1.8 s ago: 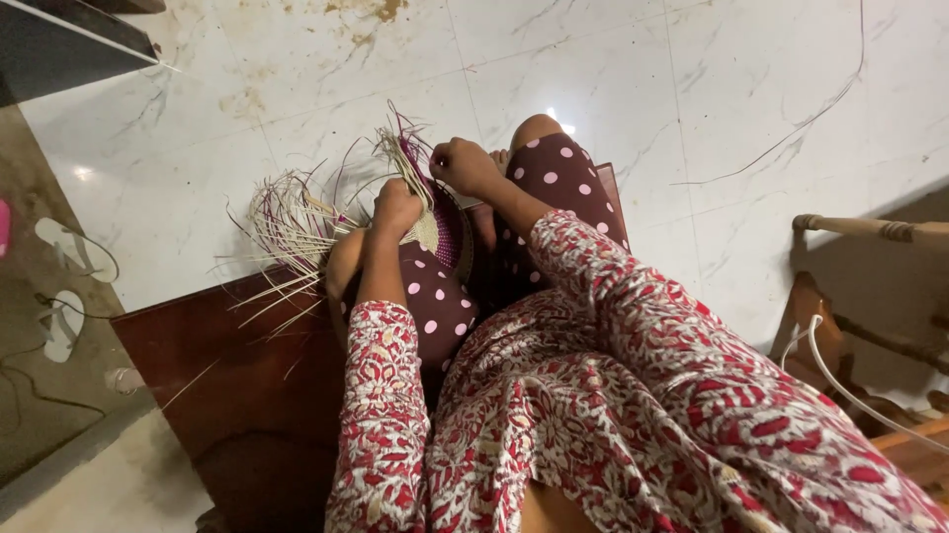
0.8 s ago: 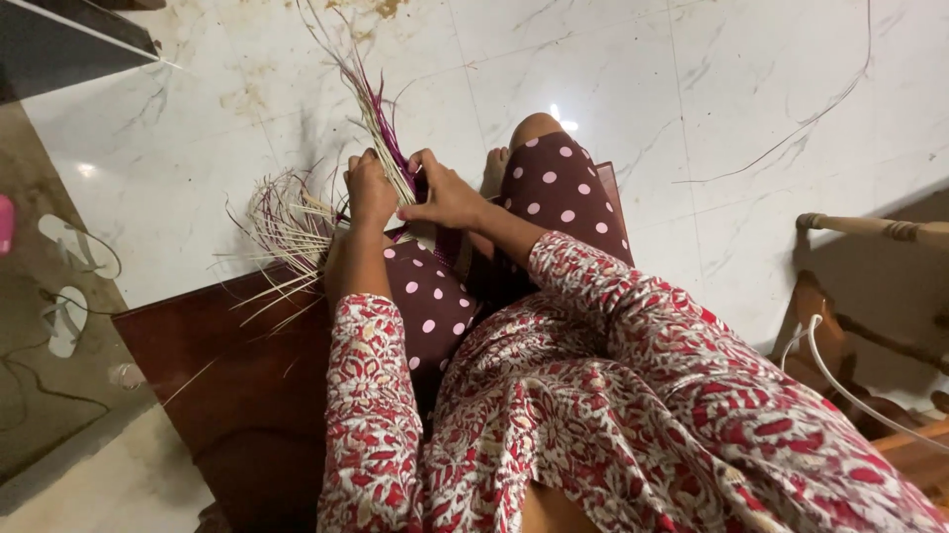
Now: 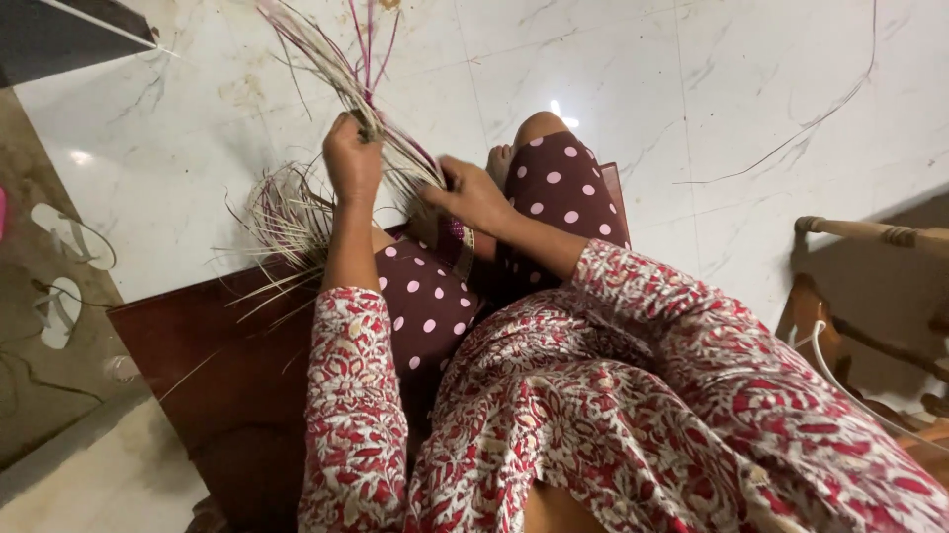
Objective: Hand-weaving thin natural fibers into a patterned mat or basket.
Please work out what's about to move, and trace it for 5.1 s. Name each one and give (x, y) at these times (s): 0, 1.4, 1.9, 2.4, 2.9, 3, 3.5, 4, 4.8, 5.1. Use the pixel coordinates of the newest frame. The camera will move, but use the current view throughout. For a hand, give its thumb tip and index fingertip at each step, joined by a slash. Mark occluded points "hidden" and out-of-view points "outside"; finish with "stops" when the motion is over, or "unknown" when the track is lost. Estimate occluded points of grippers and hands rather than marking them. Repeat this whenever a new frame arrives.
cream and purple woven fiber basket: (415, 222) (452, 250) (434, 233) (429, 239) (424, 253) (422, 232) (435, 233) stops
left hand: (379, 131)/(378, 124) (461, 207)/(455, 179) (530, 264)/(498, 216) (536, 285)/(519, 232) (473, 257)/(477, 241) (464, 242)/(469, 233) (456, 197)/(454, 187) (442, 183)/(437, 185) (430, 186)/(430, 194) (425, 187)/(426, 187)
right hand: (424, 196)/(431, 182) (510, 249)/(503, 246) (592, 256)/(570, 257) (552, 243)/(523, 266) (454, 176)/(451, 170) (458, 179)/(451, 179) (454, 191)/(450, 179) (454, 185)/(450, 186) (441, 181)/(445, 188) (437, 189)/(442, 200)

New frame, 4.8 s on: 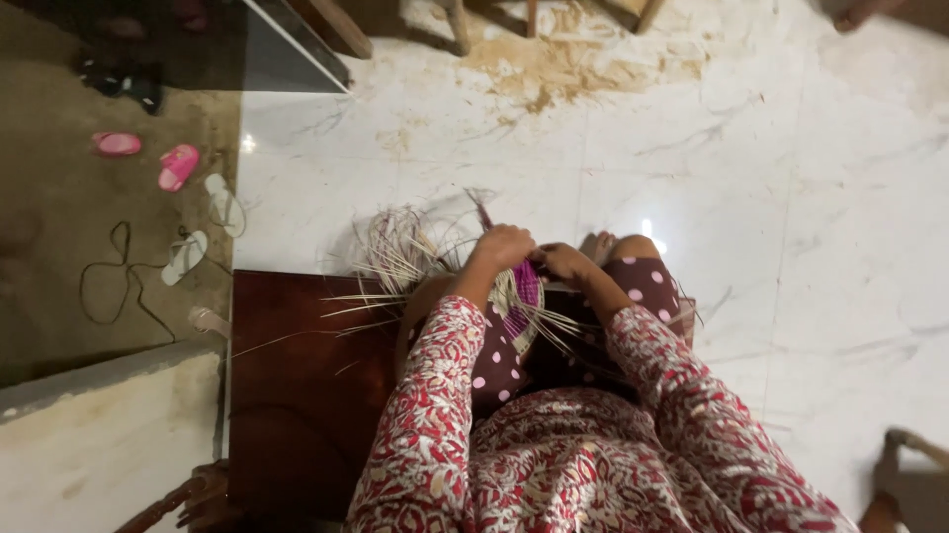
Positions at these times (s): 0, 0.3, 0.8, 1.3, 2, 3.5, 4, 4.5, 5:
left hand: (518, 252)/(516, 259) (513, 252)/(513, 252) (506, 258)/(512, 238) (524, 254)/(517, 258) (532, 259)/(520, 266) (532, 241)/(523, 251) (519, 258)/(514, 256) (525, 259)/(517, 252) (515, 262)/(513, 259)
right hand: (528, 251)/(529, 258) (522, 257)/(522, 268) (581, 188)/(580, 205) (528, 253)/(527, 266) (532, 247)/(530, 249) (626, 137)/(626, 147) (515, 253)/(524, 270) (597, 178)/(593, 189) (522, 245)/(524, 253)

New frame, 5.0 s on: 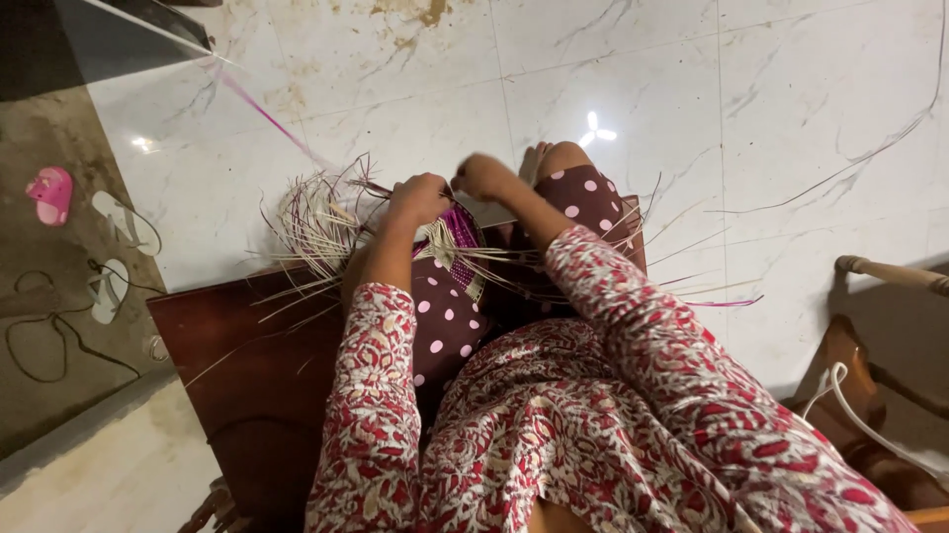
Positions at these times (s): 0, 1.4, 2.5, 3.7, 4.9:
cream and purple woven fiber basket: (440, 237) (440, 237) (436, 242) (417, 254) (423, 248)
left hand: (447, 208)/(446, 205) (436, 200)/(443, 194) (415, 257)/(414, 252) (395, 253)/(391, 235) (413, 253)/(419, 252)
right hand: (450, 188)/(455, 195) (451, 223)/(450, 205) (448, 194)/(450, 197) (425, 231)/(422, 225) (419, 215)/(417, 219)

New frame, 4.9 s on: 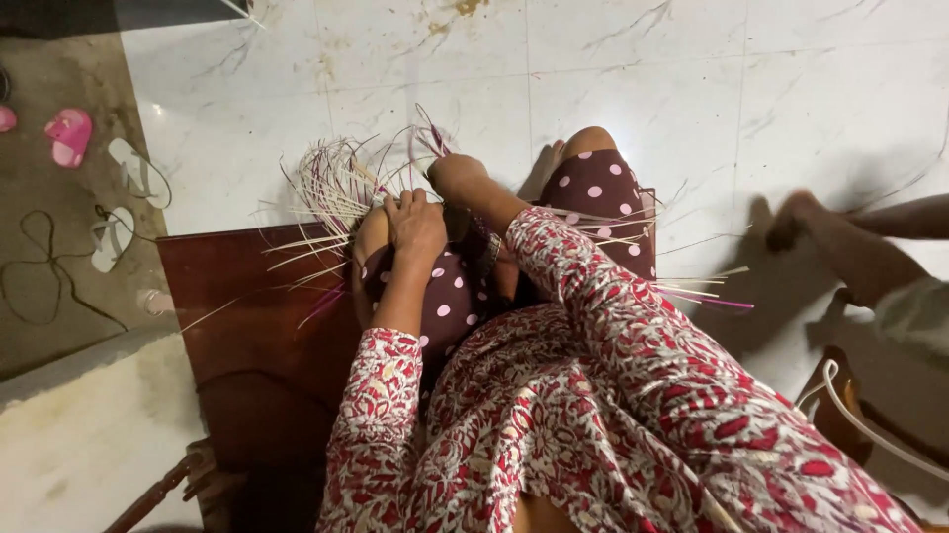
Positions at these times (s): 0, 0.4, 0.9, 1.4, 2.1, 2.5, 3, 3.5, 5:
cream and purple woven fiber basket: (442, 216) (453, 213) (457, 215) (457, 216) (461, 214) (466, 216) (465, 211) (464, 213) (467, 221)
left hand: (433, 216)/(439, 218) (437, 221)/(438, 222) (383, 318)/(372, 325) (438, 225)/(435, 227) (444, 203)/(437, 193) (447, 208)/(447, 208) (448, 205)/(443, 206) (446, 208)/(442, 210) (403, 194)/(397, 199)
right hand: (441, 186)/(438, 189) (476, 152)/(480, 153) (478, 165)/(481, 169) (477, 167)/(478, 168) (482, 174)/(480, 172) (482, 172)/(481, 169) (480, 164)/(482, 170) (478, 163)/(478, 170) (508, 181)/(505, 176)

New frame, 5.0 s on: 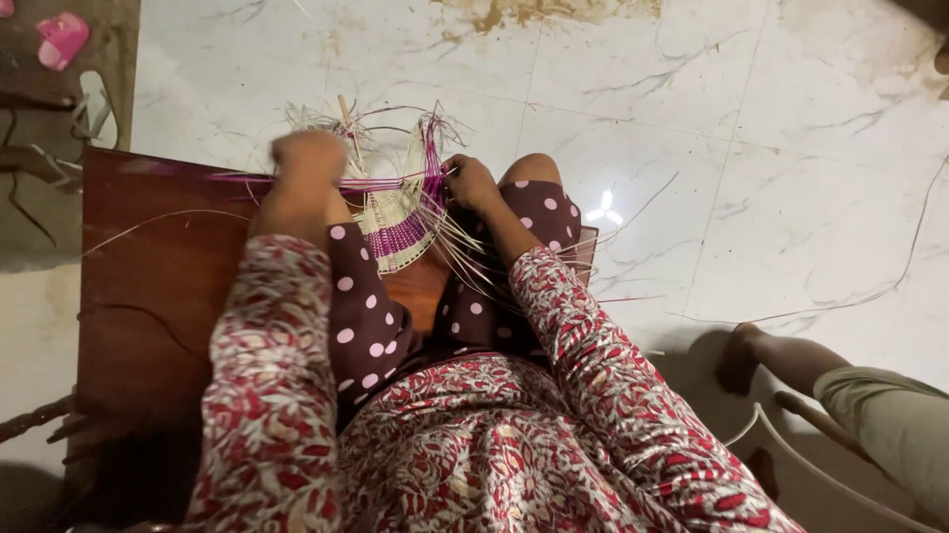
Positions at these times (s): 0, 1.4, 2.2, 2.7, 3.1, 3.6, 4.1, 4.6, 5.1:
left hand: (331, 160)/(324, 165) (278, 221)/(270, 238) (418, 217)/(426, 210) (409, 193)/(411, 181) (420, 212)/(424, 206) (419, 201)/(415, 199) (421, 210)/(414, 207) (428, 242)/(418, 243) (434, 311)/(436, 304)
right hand: (441, 177)/(441, 173) (445, 178)/(443, 175) (440, 176)/(440, 167) (453, 188)/(453, 167) (475, 197)/(485, 177) (459, 212)/(476, 188) (475, 197)/(489, 179) (477, 191)/(494, 177) (482, 186)/(498, 171)

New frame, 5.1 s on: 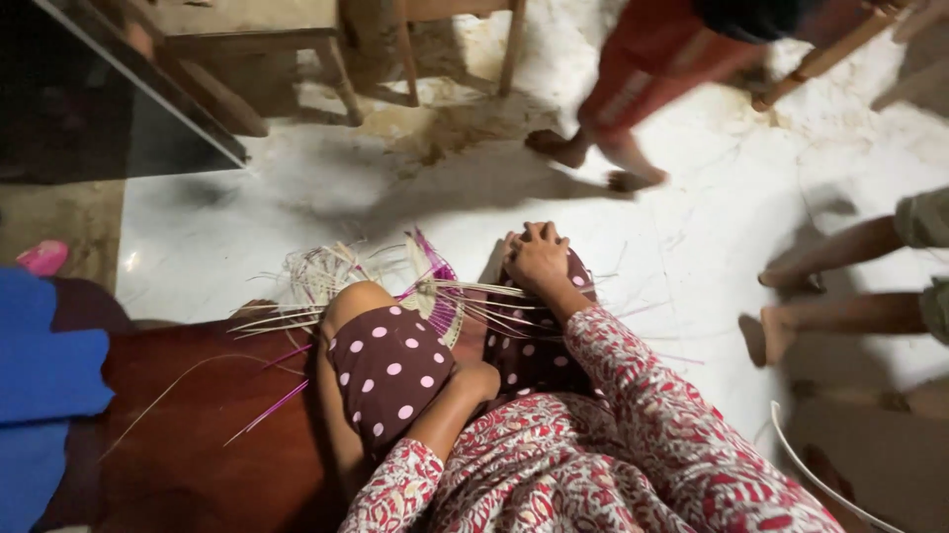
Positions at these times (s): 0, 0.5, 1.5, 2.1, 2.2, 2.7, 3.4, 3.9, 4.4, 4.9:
left hand: (486, 389)/(483, 385) (490, 393)/(481, 391) (483, 385)/(482, 387) (478, 376)/(476, 376) (483, 369)/(479, 371) (489, 363)/(484, 367) (489, 363)/(486, 370) (488, 363)/(487, 365) (485, 349)/(489, 347) (396, 255)/(401, 252)
right hand: (506, 256)/(512, 243) (508, 255)/(512, 247) (509, 256)/(513, 241) (508, 257)/(511, 245) (507, 254)/(512, 246) (508, 254)/(512, 248) (509, 249)/(513, 252) (508, 245)/(512, 251) (506, 247)/(509, 250) (465, 256)/(460, 252)

